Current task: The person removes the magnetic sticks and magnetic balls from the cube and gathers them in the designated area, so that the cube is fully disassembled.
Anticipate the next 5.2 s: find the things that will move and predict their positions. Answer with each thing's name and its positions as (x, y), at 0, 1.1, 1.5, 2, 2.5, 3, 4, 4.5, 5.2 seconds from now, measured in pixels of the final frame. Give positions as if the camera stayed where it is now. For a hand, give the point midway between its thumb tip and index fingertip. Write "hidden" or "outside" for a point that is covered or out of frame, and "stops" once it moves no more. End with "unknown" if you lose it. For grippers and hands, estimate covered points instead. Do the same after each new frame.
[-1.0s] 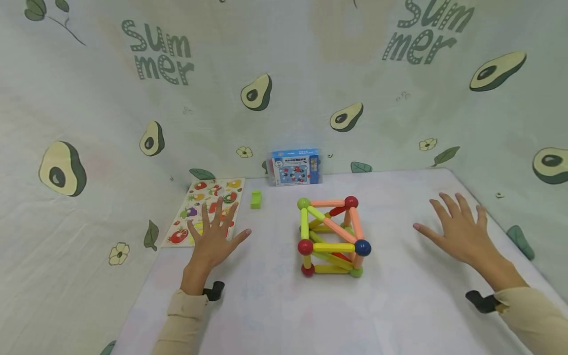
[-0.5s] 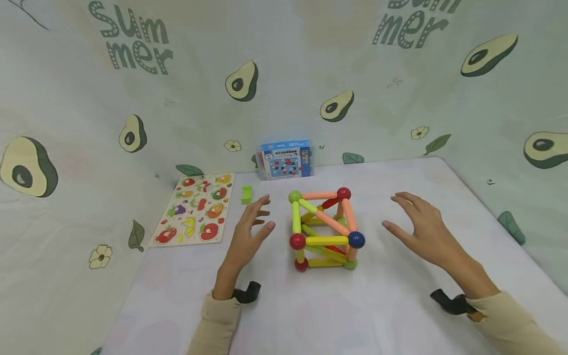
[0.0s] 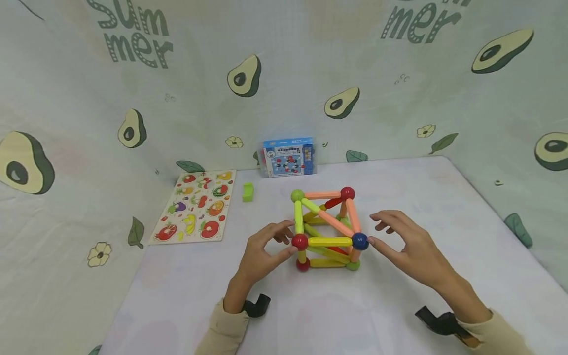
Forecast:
dark blue magnetic ball: (359, 242) (353, 232) (359, 230) (355, 232) (368, 235) (375, 220) (358, 179) (342, 166) (332, 165)
right hand: (375, 234) (349, 234) (357, 233) (351, 234) (354, 230) (375, 223) (361, 180) (346, 167) (337, 165)

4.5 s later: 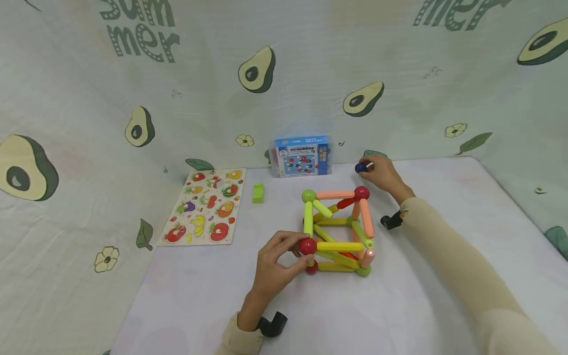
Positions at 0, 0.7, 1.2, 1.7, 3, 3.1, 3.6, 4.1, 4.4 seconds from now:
long pink magnetic stick: (367, 258) (367, 258) (367, 258) (367, 258) (366, 259) (371, 260) (390, 256) (392, 212) (379, 194)
right hand: (365, 169) (354, 166) (365, 166) (379, 195) (370, 273) (370, 274) (389, 260) (402, 223) (384, 198)

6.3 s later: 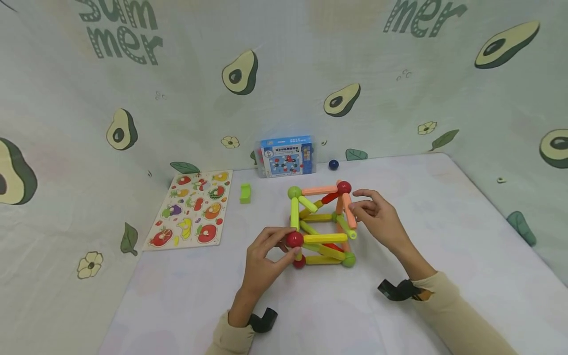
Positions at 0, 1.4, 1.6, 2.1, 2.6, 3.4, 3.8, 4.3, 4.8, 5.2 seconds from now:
long pink magnetic stick: (349, 211) (362, 199) (359, 193) (352, 189) (350, 192) stops
long lime green magnetic stick: (347, 229) (347, 229) (347, 229) (347, 229) (347, 229) (347, 229) (347, 229) (350, 220) (362, 209) (367, 195)
right hand: (355, 201) (365, 191) (363, 187) (356, 185) (355, 186) (357, 199) (354, 227) (349, 230) (362, 217) (370, 199)

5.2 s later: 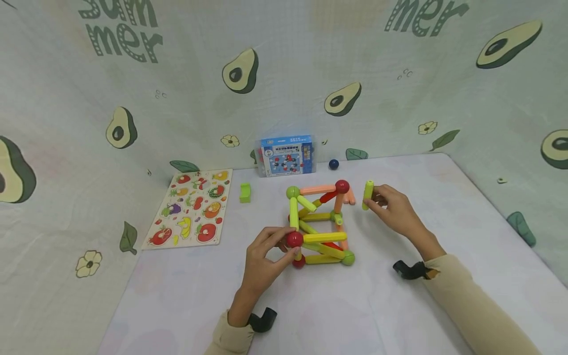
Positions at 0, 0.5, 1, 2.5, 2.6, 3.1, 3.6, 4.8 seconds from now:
long lime green magnetic stick: (367, 194) (361, 188) (359, 187) hidden (354, 192) stops
right hand: (370, 199) (365, 190) (363, 189) (352, 193) (354, 192) (364, 201) (348, 226) (349, 236)

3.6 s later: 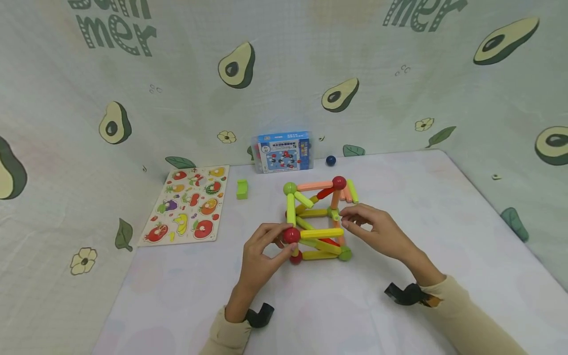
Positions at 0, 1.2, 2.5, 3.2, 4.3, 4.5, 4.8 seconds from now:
long yellow magnetic stick: (322, 233) (330, 230) (365, 179) (359, 189) stops
right hand: (345, 223) (346, 233) (375, 181) (366, 196) (358, 196) (356, 195) (354, 194)

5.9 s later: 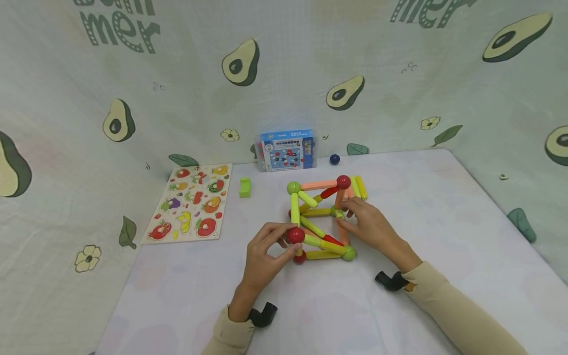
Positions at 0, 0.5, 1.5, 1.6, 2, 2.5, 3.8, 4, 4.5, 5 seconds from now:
short lime green magnetic stick: (307, 198) (307, 198) (308, 200) (309, 199) (319, 212) (362, 205) hidden hidden hidden (357, 203)
short lime green magnetic stick: (339, 214) (339, 214) (339, 214) (339, 214) (339, 214) (339, 214) (339, 214) (340, 216) (345, 211) (363, 208)
right hand: (341, 218) (326, 209) (313, 207) (313, 208) (326, 216) (370, 207) (344, 220) (340, 220) (350, 214) (370, 210)

